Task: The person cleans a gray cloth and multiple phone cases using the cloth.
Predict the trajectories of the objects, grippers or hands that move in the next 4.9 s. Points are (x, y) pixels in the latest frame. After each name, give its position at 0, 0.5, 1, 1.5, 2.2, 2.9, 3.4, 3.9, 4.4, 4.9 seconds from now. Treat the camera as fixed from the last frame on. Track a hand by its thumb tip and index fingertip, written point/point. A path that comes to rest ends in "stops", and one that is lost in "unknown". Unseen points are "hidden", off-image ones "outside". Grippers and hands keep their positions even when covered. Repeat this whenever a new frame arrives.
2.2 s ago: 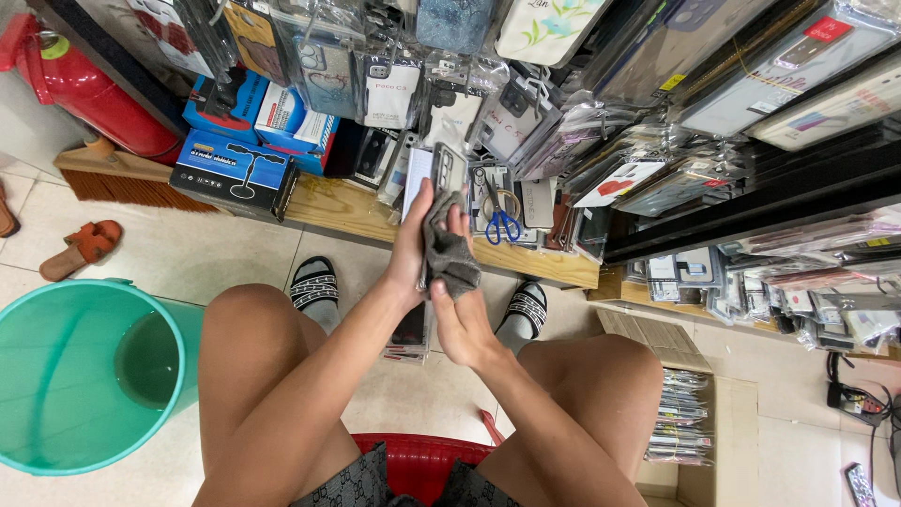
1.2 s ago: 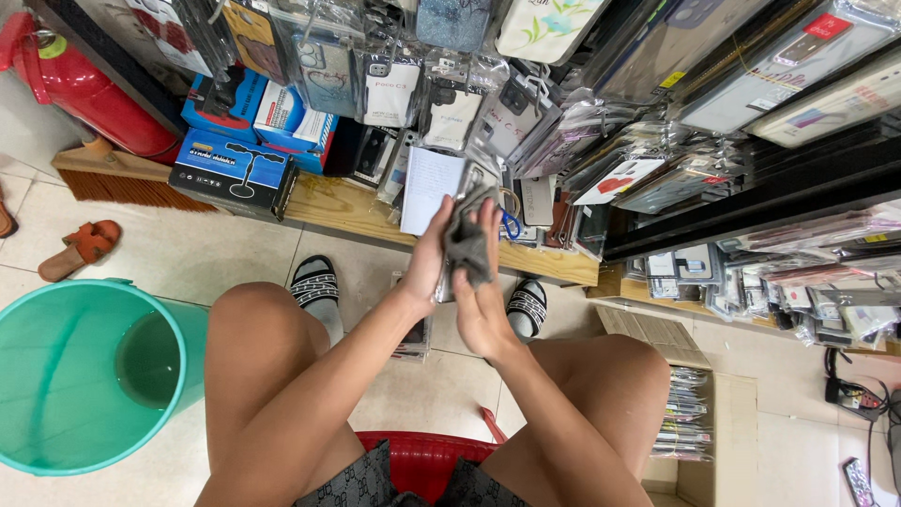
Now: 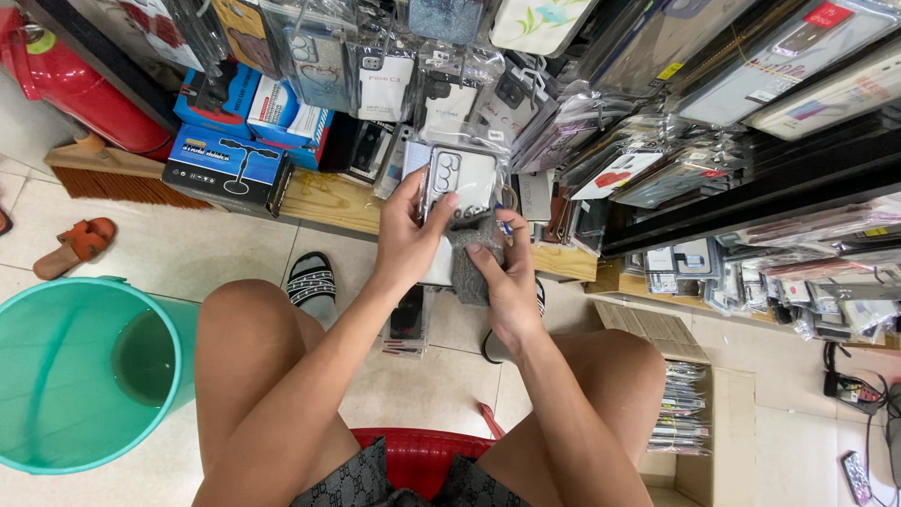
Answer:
gray cloth: (476, 265) (505, 238) (527, 233) (518, 230) (524, 219) (486, 251) (466, 265) (510, 227) (494, 236) (544, 225)
clear phone case in a plastic sleeve with handwriting: (458, 214) (470, 244) (452, 259) (446, 281) (449, 284) (449, 214) (454, 241) (462, 258) (454, 268) (461, 248)
left hand: (454, 190)/(448, 164) (476, 225)/(472, 181) (456, 241)/(469, 202) (457, 267)/(481, 234) (469, 277)/(472, 273) (434, 165)/(463, 159) (468, 207)/(463, 191) (471, 217)/(475, 206) (471, 221)/(485, 220) (491, 219)/(472, 206)
right hand: (480, 241)/(496, 213) (509, 214)/(529, 195) (521, 213)/(545, 182) (496, 219)/(511, 198) (509, 203)/(516, 201) (509, 238)/(516, 218) (447, 253)/(470, 238) (516, 208)/(524, 206) (483, 220)/(495, 215) (575, 194)/(553, 205)

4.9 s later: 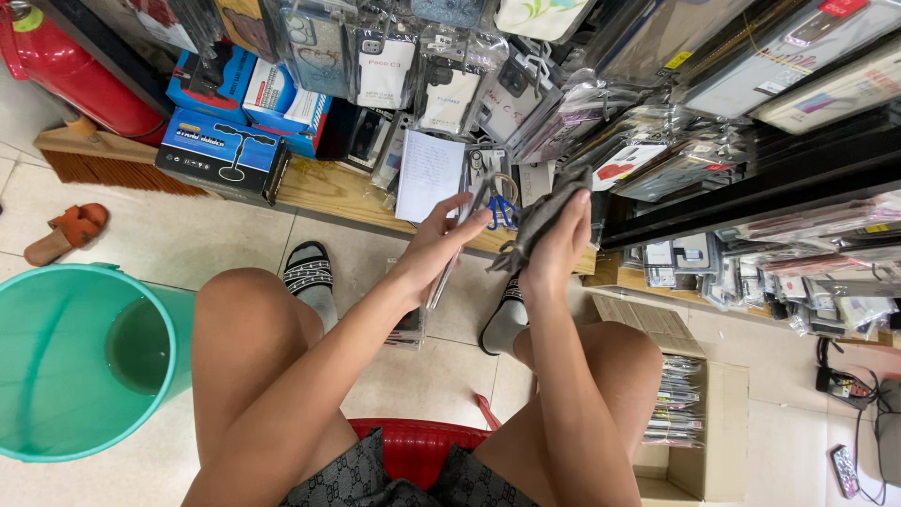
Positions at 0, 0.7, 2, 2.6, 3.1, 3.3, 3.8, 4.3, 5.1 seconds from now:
gray cloth: (543, 220) (481, 264) (528, 219) (492, 269) (476, 319) (484, 337) (494, 337) (424, 353) (440, 291)
clear phone case in a plastic sleeve with handwriting: (459, 242) (452, 214) (471, 242) (446, 209) (434, 287) (454, 302) (478, 296) stops
black phone case in a white retail box: (407, 323) (407, 323) (407, 323) (407, 323) (407, 323) (407, 323) (407, 323) (399, 299) (386, 254)
left hand: (490, 213)/(470, 199) (436, 179)/(443, 176) (468, 207)/(475, 198) (443, 185)/(429, 176) (376, 166)/(393, 135) (368, 182)/(373, 146) (375, 190)/(368, 160) (382, 201)/(378, 165) (343, 141)/(321, 126)
right hand: (576, 188)/(553, 199) (458, 254)/(483, 243) (512, 197)/(544, 191) (470, 229)/(473, 228) (453, 290)/(466, 299) (468, 302)/(481, 310) (496, 304)/(505, 310) (412, 322)/(429, 321) (395, 270)/(406, 266)

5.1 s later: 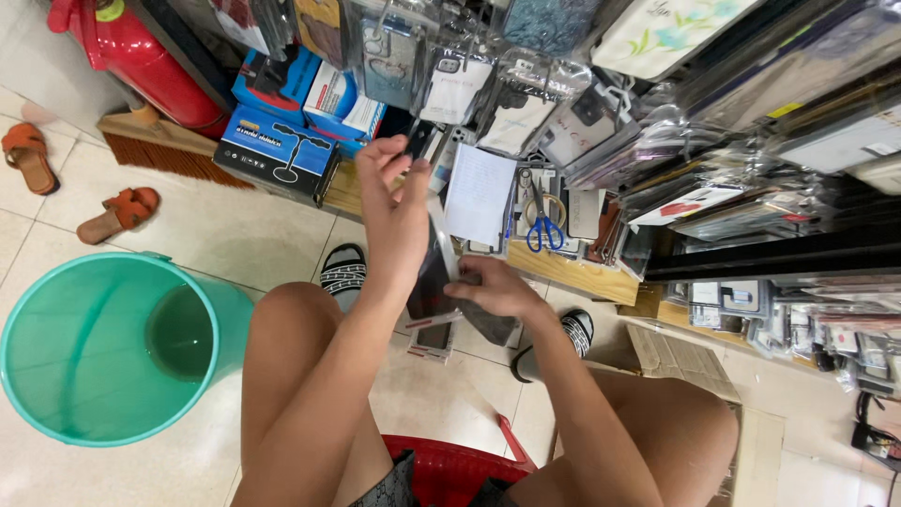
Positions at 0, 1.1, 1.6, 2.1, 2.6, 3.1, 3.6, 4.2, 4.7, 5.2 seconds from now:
gray cloth: (487, 315) (631, 233) (582, 259) (590, 239) (496, 296) (537, 244) (491, 301) (547, 238) (489, 294) (592, 219)
black phone case in a white retail box: (434, 270) (497, 242) (489, 238) (490, 234) (483, 237) (503, 263) (480, 232) (508, 270) (489, 229) (524, 277)
left hand: (420, 163)/(398, 146) (469, 178)/(534, 181) (468, 176)/(522, 171) (472, 173)/(521, 170) (470, 181)/(501, 180) (497, 188)/(543, 195) (447, 169)/(513, 177) (506, 193)/(543, 204) (459, 167)/(522, 179) (532, 199)/(565, 215)
right hand: (445, 290)/(453, 285) (754, 267)/(644, 214) (643, 235)/(603, 217) (632, 262)/(608, 241) (486, 346)/(468, 271) (532, 295)/(517, 217) (490, 363)/(452, 291) (530, 278)/(535, 204) (480, 349)/(464, 273) (596, 242)/(599, 178)

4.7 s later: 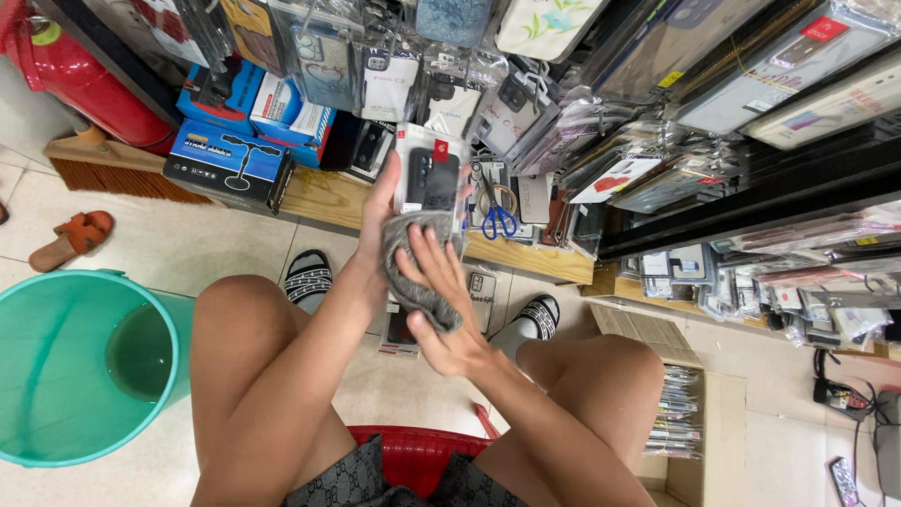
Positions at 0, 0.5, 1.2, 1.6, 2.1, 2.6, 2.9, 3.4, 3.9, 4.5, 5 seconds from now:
gray cloth: (421, 268) (509, 192) (420, 272) (455, 247) (469, 257) (476, 250) (509, 230) (504, 241) (483, 272) (454, 309) (479, 245)
black phone case in a white retail box: (427, 214) (460, 255) (410, 212) (439, 242) (436, 243) (448, 265) (450, 278) (443, 279) (451, 272) (451, 254) (433, 241)
left hand: (390, 158)/(454, 166) (457, 180)/(493, 195) (373, 148)/(423, 153) (446, 170)/(451, 162) (445, 180)/(431, 167) (465, 190)/(460, 170) (482, 209)/(476, 186) (478, 207)/(471, 187) (479, 201)/(471, 189) (465, 188)/(460, 186) (453, 185)/(416, 163)
right hand: (415, 318)/(397, 251) (512, 212)/(514, 155) (419, 313)/(398, 252) (444, 267)/(442, 212) (469, 265)/(454, 219) (478, 264)/(455, 228) (515, 229)/(503, 187) (508, 229)/(499, 197) (488, 257)/(482, 247) (438, 303)/(432, 284) (452, 251)/(466, 211)

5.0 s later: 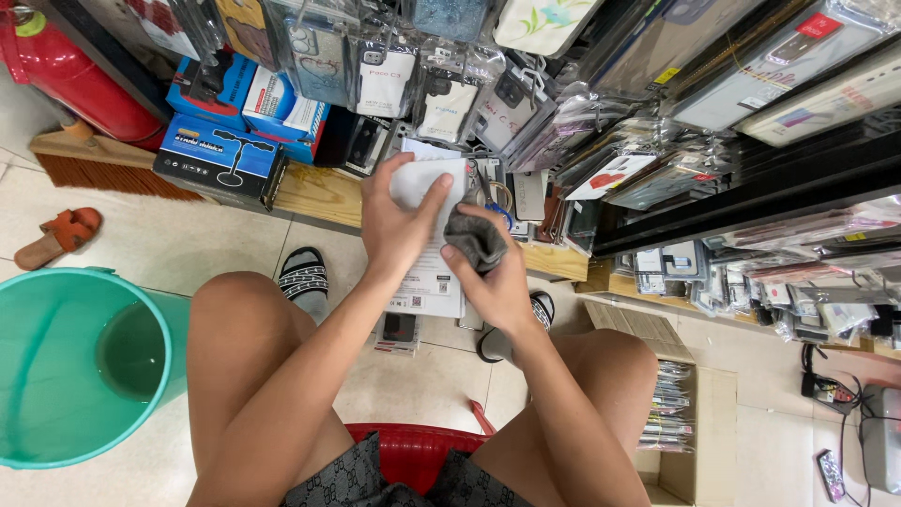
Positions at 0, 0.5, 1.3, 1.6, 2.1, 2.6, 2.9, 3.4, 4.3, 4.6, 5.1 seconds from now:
gray cloth: (476, 241) (515, 229) (453, 237) (462, 232) (441, 249) (415, 278) (419, 256) (410, 285) (408, 274) (457, 244) (438, 321)
black phone case in a white retail box: (429, 237) (441, 219) (438, 263) (445, 267) (440, 269) (416, 218) (415, 222) (401, 206) (390, 214) (433, 251) (396, 222)
left hand: (450, 180)/(412, 158) (396, 120)/(436, 120) (421, 169)/(480, 174) (430, 173)/(471, 183) (428, 188)/(469, 184) (383, 137)/(428, 132) (374, 135)/(409, 128) (346, 122)/(403, 113) (391, 135)/(391, 145) (423, 164)/(415, 173) (389, 142)/(367, 153)
right hand: (449, 246)/(463, 206) (485, 233)/(491, 209) (431, 258)/(445, 200) (446, 251)/(456, 195) (426, 281)/(430, 213) (406, 313)/(406, 241) (406, 290)/(404, 220) (397, 311)/(390, 249) (399, 288)/(380, 252) (444, 250)/(435, 209) (416, 313)/(404, 278)

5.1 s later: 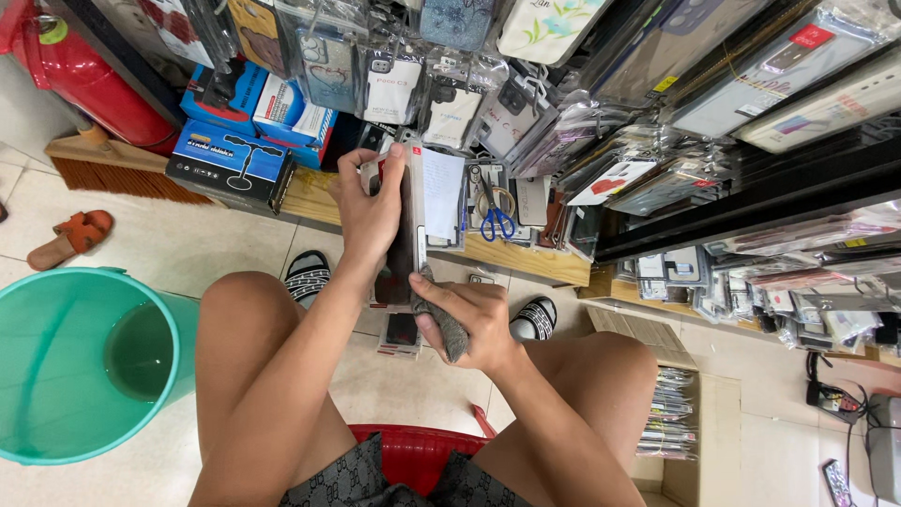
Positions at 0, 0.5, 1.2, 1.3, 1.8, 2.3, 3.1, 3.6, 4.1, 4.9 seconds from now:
gray cloth: (443, 321) (498, 239) (458, 328) (466, 305) (538, 241) (502, 259) (503, 266) (517, 262) (499, 261) (468, 284)
black phone case in a white retail box: (403, 225) (445, 278) (433, 243) (443, 266) (465, 239) (456, 224) (448, 223) (461, 220) (462, 224) (454, 221)
left hand: (397, 147)/(376, 159) (468, 201)/(449, 203) (437, 168)/(433, 187) (456, 182)/(448, 193) (491, 221)/(439, 144) (474, 223)/(451, 224) (469, 224)/(448, 234) (465, 218)/(442, 226) (469, 222)/(452, 232) (462, 218)/(450, 229)
right hand: (422, 314)/(410, 279) (480, 220)/(471, 193) (427, 314)/(412, 297) (436, 294)/(424, 275) (531, 228)/(541, 195) (489, 244)/(489, 223) (497, 231)/(493, 222) (507, 233)/(508, 221) (487, 240)/(488, 229) (455, 261)/(451, 250)

